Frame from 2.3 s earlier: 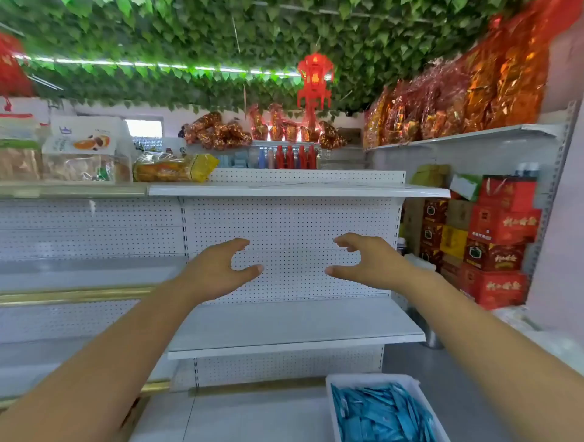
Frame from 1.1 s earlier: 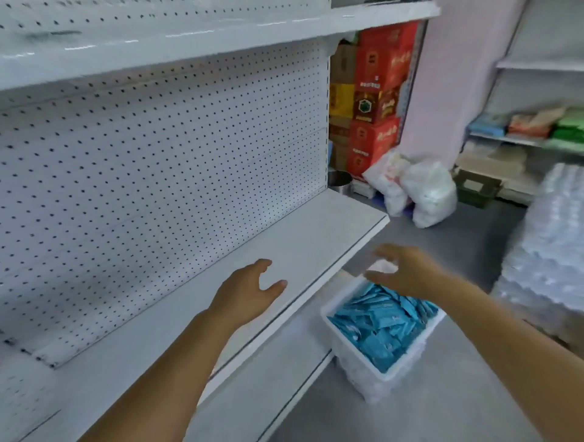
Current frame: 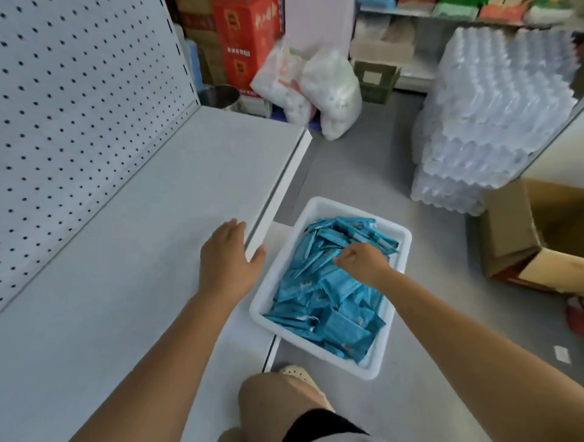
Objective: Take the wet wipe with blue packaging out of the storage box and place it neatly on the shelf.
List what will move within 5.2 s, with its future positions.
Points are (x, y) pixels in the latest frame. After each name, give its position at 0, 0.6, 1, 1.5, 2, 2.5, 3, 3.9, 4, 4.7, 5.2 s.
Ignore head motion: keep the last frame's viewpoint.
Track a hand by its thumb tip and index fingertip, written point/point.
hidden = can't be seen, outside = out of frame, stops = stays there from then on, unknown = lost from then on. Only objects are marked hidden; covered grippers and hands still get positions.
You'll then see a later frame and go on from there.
blue wet wipe packs: hidden hidden (330, 256) (328, 270) (295, 309) outside outside outside outside outside outside
left hand: (261, 251)/(240, 232) (266, 262)/(243, 236) (270, 258)/(241, 227) (274, 258)/(245, 232) (303, 346)/(287, 294) outside outside outside outside outside outside
right hand: (333, 262)/(345, 267) (333, 253)/(354, 259) (310, 248)/(329, 254) (327, 264)/(341, 265) (289, 286)/(281, 276) (43, 441)/(88, 381) outside outside outside outside outside

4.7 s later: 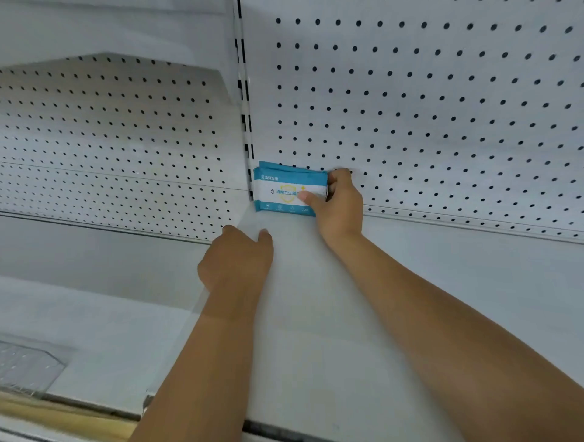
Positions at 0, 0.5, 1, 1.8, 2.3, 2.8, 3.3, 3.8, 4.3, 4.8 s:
left hand: (258, 228)/(236, 240) (271, 226)/(239, 236) (504, 331)/(454, 266) unknown
right hand: (303, 193)/(322, 184) (347, 225)/(361, 213) outside unknown

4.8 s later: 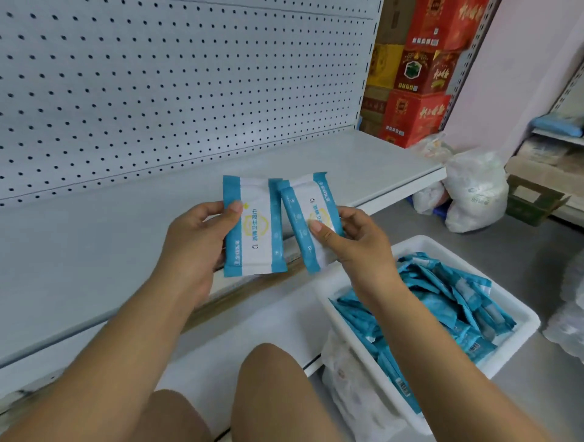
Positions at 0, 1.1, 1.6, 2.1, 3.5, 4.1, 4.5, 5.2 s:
blue wet wipe pack: (253, 226) outside outside outside hidden hidden hidden hidden
blue wet wipe pack: (312, 221) outside outside outside outside outside outside outside
left hand: (239, 204)/(238, 203) outside outside outside outside outside outside outside
right hand: (314, 225)/(326, 214) (29, 190)/(37, 182) (30, 184)/(33, 165) (25, 191)/(36, 182) outside/(24, 218) outside outside outside

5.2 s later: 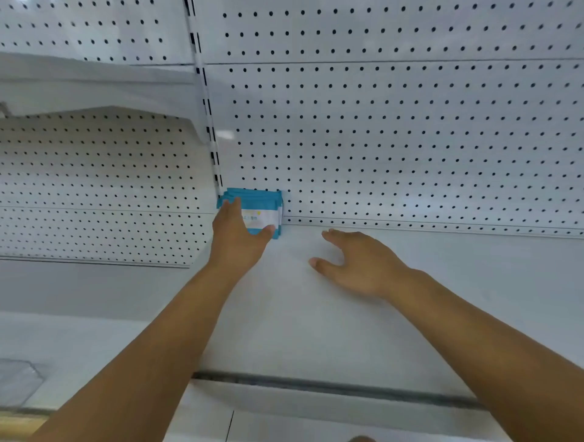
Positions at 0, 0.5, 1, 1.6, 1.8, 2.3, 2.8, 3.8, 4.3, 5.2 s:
left hand: (276, 225)/(241, 204) (453, 322)/(418, 264) outside outside outside outside outside outside outside outside
right hand: (313, 257)/(323, 226) (501, 339)/(499, 282) outside outside outside outside outside outside outside outside

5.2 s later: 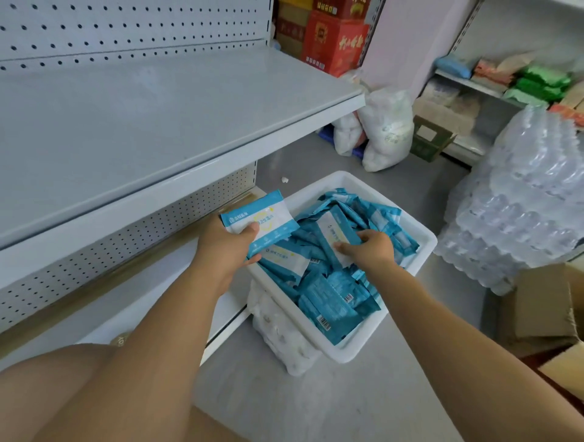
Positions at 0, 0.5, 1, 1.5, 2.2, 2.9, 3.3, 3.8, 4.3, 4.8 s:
blue wet wipe packs: (260, 223) (222, 175) outside outside outside hidden hidden hidden hidden hidden
blue wet wipe pack: (337, 237) (285, 144) outside hidden outside hidden hidden hidden hidden hidden
left hand: (256, 224)/(248, 216) (198, 156)/(192, 153) outside unknown
right hand: (334, 242)/(352, 239) (305, 143)/(305, 143) outside unknown

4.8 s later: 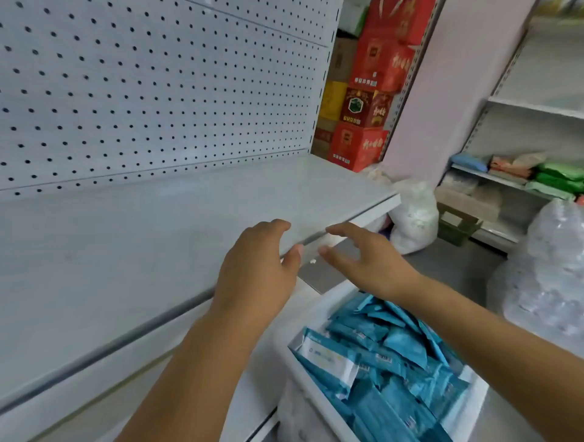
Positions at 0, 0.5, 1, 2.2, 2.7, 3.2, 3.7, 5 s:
blue wet wipe pack: (326, 360) (326, 360) (325, 359) (301, 318) (297, 326) (307, 335) (315, 324) hidden
blue wet wipe pack: hidden hidden hidden hidden (338, 388) (360, 359) (344, 350) outside
left hand: (299, 239)/(288, 216) (320, 316)/(322, 294) (299, 371)/(292, 326) (295, 308)/(288, 305) (290, 315)/(283, 308) (306, 320)/(301, 320) (340, 337)/(330, 329) outside
right hand: (321, 247)/(325, 227) (334, 343)/(338, 332) (318, 375)/(328, 356) (343, 373)/(342, 377) (359, 392)/(367, 419) (401, 361)/(385, 374) (380, 348)/(374, 354) outside

